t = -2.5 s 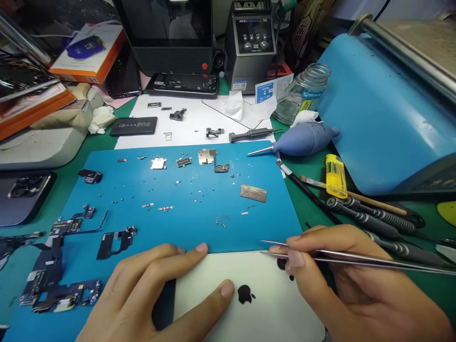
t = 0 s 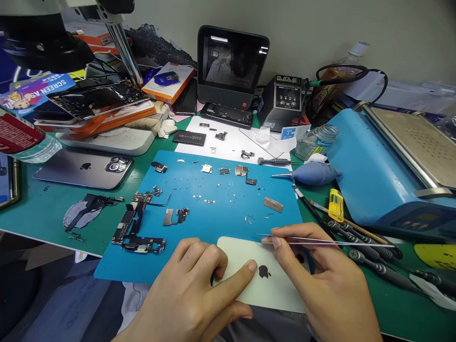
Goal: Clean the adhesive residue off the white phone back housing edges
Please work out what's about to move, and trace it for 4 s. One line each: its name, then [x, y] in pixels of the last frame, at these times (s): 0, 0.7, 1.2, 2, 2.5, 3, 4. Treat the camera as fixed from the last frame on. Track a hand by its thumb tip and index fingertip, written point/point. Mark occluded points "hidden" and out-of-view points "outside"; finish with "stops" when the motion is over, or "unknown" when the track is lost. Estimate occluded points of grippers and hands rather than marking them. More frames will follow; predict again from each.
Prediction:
metal tweezers: [322, 242] [339, 249] [369, 259] [361, 262] [337, 253] [332, 248] [319, 240]
left hand: [254, 299]/[255, 263] [248, 296]/[252, 260] [235, 295]/[254, 262] [236, 294]/[252, 261] [242, 297]/[252, 261] [248, 299]/[253, 261] [252, 294]/[253, 263]
right hand: [275, 231]/[272, 238] [289, 238]/[286, 242] [318, 244]/[312, 248] [304, 241]/[297, 246] [285, 235]/[279, 241] [284, 235]/[279, 241] [275, 232]/[271, 237]

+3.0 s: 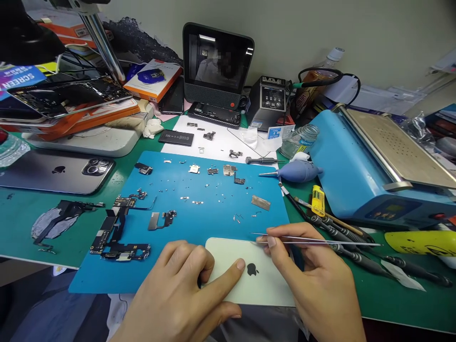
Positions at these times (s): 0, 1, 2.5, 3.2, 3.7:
metal tweezers: [313, 241] [301, 235] [273, 231] [273, 236] [283, 236]
right hand: [270, 232]/[266, 237] [261, 229]/[258, 234] [234, 223]/[227, 231] [232, 227]/[226, 235] [243, 228]/[237, 238]

